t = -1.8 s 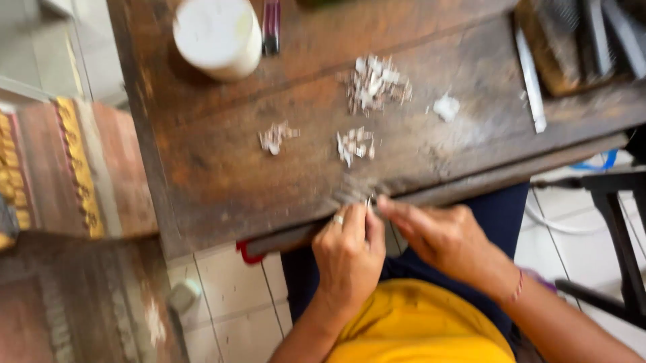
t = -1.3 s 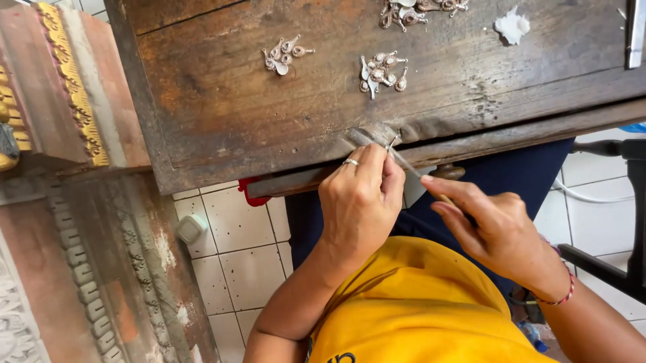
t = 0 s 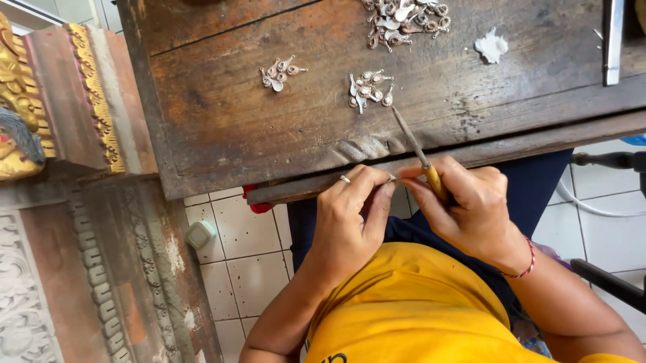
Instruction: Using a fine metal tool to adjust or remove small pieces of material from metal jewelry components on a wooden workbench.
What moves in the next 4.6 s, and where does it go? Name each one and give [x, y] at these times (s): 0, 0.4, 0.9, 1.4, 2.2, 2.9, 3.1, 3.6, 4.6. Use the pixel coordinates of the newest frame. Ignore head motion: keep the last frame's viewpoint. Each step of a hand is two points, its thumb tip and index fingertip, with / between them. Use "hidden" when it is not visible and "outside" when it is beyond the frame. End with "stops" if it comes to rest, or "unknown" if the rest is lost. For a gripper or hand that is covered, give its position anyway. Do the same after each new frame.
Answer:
needle file with wooden handle: [429, 169] [450, 203] [448, 201] [449, 187] [422, 199] [398, 181] [415, 196] [399, 178] [438, 175]
small silver teardrop jewelry piece: [393, 177] [407, 189] [408, 187] [406, 188] [375, 160] [374, 160] [376, 158] [374, 159] [400, 184]
left hand: [388, 184]/[391, 188] [406, 189]/[418, 189] [403, 189]/[418, 186] [406, 192]/[406, 187] [374, 168]/[374, 173] [371, 165]/[371, 186] [367, 167]/[370, 185] [370, 166]/[369, 186] [400, 190]/[404, 187]
right hand: [412, 182]/[411, 183] [418, 202]/[417, 193] [417, 200]/[418, 192] [421, 192]/[421, 189] [429, 223]/[424, 192] [412, 205]/[398, 177] [429, 228]/[414, 194] [417, 203]/[397, 176] [415, 187]/[410, 186]

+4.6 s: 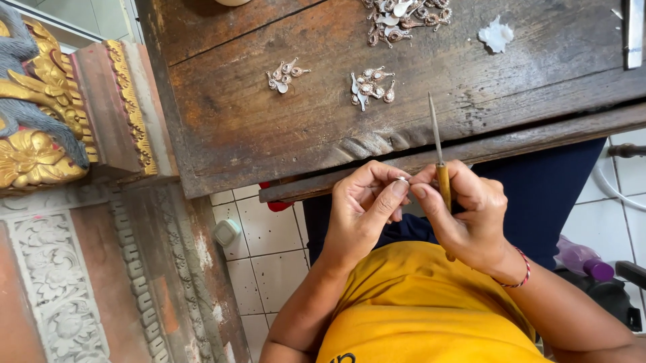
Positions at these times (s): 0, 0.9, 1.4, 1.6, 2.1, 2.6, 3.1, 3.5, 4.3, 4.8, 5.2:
needle file with wooden handle: [442, 169] [415, 195] [408, 178] [419, 194] [407, 160] [421, 176] [412, 183] [429, 197] [423, 164] [437, 168] [447, 188]
small silver teardrop jewelry piece: [404, 179] [388, 157] [385, 156] [387, 156] [392, 175] [384, 159] [385, 160] [386, 154] [394, 183] [400, 181] [406, 182]
left hand: [403, 185]/[408, 182] [378, 160]/[387, 177] [378, 160]/[386, 179] [381, 161]/[387, 181] [388, 181]/[387, 197] [379, 165]/[384, 175] [382, 161]/[387, 175] [380, 164]/[379, 183] [392, 187]/[393, 195] [391, 185]/[404, 191] [399, 183]/[408, 181]
right hand: [419, 183]/[415, 182] [428, 208]/[414, 187] [411, 187]/[396, 168] [423, 205]/[412, 185] [405, 178]/[396, 170] [426, 192]/[419, 162] [414, 190]/[397, 173] [437, 210]/[422, 194] [405, 184]/[402, 190] [418, 183]/[409, 177] [410, 188]/[414, 180]

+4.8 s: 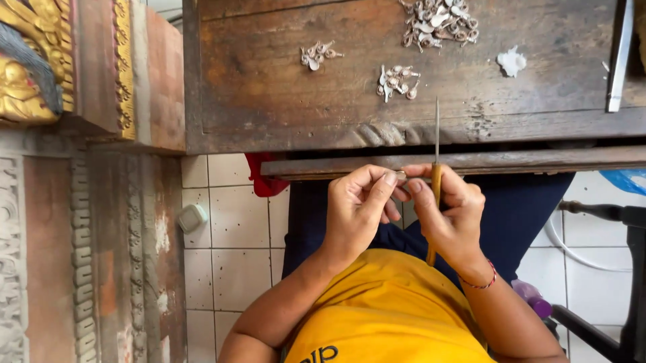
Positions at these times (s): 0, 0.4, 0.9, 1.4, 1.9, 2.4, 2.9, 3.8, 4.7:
needle file with wooden handle: [436, 169] [440, 187] [446, 188] [459, 195] [452, 180] [466, 155] [489, 136] [598, 37] [567, 42]
small silver teardrop jewelry piece: [401, 175] [405, 178] [403, 181] [402, 180] [416, 191] [409, 171] [421, 158] [403, 94] [340, 89]
left hand: [393, 175]/[403, 185] [401, 176]/[408, 177] [400, 185]/[411, 176] [394, 180]/[411, 175] [409, 196]/[414, 191] [409, 181]/[413, 167] [412, 161]/[419, 153] [391, 106]/[410, 86] [333, 86]/[342, 80]
right hand: [416, 181]/[408, 174] [407, 184]/[412, 177] [407, 187]/[417, 180] [417, 194]/[428, 186] [420, 186]/[420, 177] [426, 167]/[424, 161] [436, 150]/[443, 142] [544, 71]/[541, 72] [525, 76]/[521, 77]

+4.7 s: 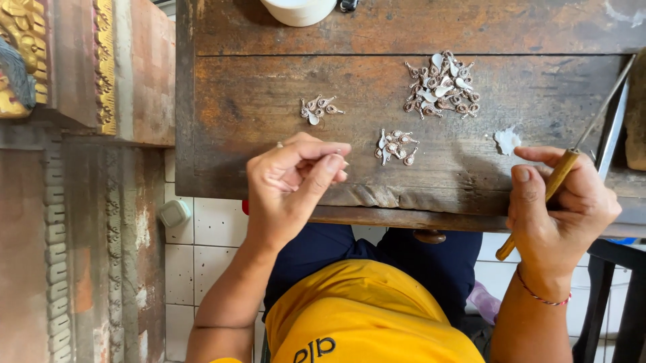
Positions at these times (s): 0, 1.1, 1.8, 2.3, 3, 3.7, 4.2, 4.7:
needle file with wooden handle: [569, 157] [580, 156] [588, 149] [593, 148] [597, 132] [541, 67] stops
small silver jewelry piece with stem: hidden hidden hidden hidden hidden hidden [293, 199] [324, 233]
left hand: [338, 161]/[346, 153] [378, 143]/[376, 106] [407, 82]/[366, 80] [396, 108]/[389, 123] [397, 117]/[385, 133] [394, 89]/[396, 104] [278, 202]/[290, 191] [317, 234]/[322, 226]
right hand: [524, 160]/[520, 155] [532, 160]/[528, 158] [545, 163]/[541, 156] [546, 162]/[540, 155] [577, 156]/[574, 108] [593, 167]/[610, 180] [604, 191]/[613, 196] [621, 245]/[600, 258]

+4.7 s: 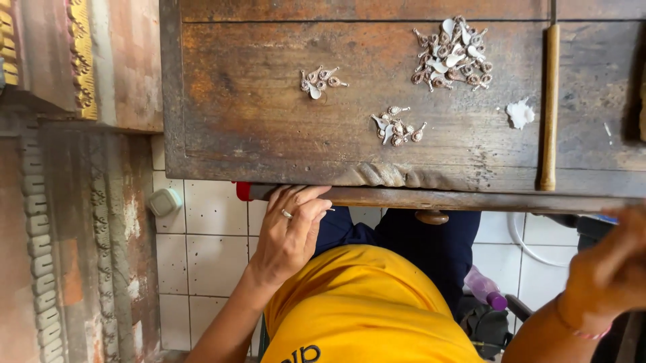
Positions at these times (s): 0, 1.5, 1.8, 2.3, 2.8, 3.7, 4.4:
long steel tweezers: hidden outside [608, 174] [587, 148] [556, 142] [535, 149] [516, 149]
small silver jewelry piece with stem: [329, 210] [434, 55] [451, 91] [447, 128] hidden hidden hidden
left hand: [321, 211]/[326, 203] [437, 50]/[454, 41] [453, 101]/[454, 89] [448, 122]/[445, 93] [425, 118]/[414, 112] [445, 113]/[432, 126] [413, 123]/[407, 117]
right hand: [634, 212]/[611, 227] [608, 137]/[582, 101] [524, 132]/[502, 104] [493, 142]/[515, 133] [471, 142]/[497, 137] [469, 134]/[488, 142] [452, 139]/[475, 143]

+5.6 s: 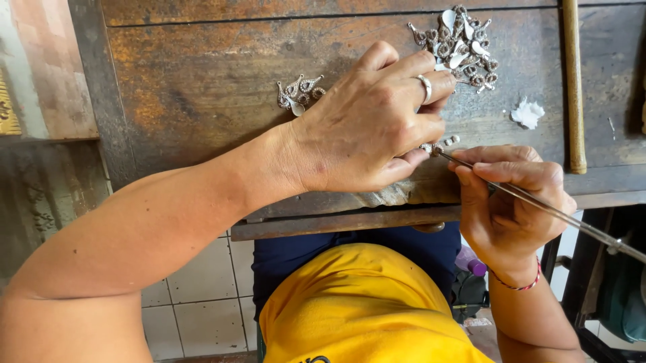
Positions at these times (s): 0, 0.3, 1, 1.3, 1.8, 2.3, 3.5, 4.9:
long steel tweezers: [550, 210] [541, 208] [544, 154] [539, 147] [537, 222] [547, 145] [556, 174] [518, 222]
left hand: [423, 149]/[412, 138] [423, 158]/[403, 146] [428, 128]/[405, 153] [429, 136]/[411, 153] [415, 140]/[403, 168] [416, 139]/[403, 162] [410, 140]/[392, 153] [406, 151]/[383, 154]
right hand: [460, 162]/[486, 171] [452, 161]/[472, 171] [464, 154]/[482, 152] [462, 150]/[474, 149] [452, 178]/[454, 172] [456, 155]/[465, 155] [460, 161]/[477, 164] [462, 178]/[462, 186]

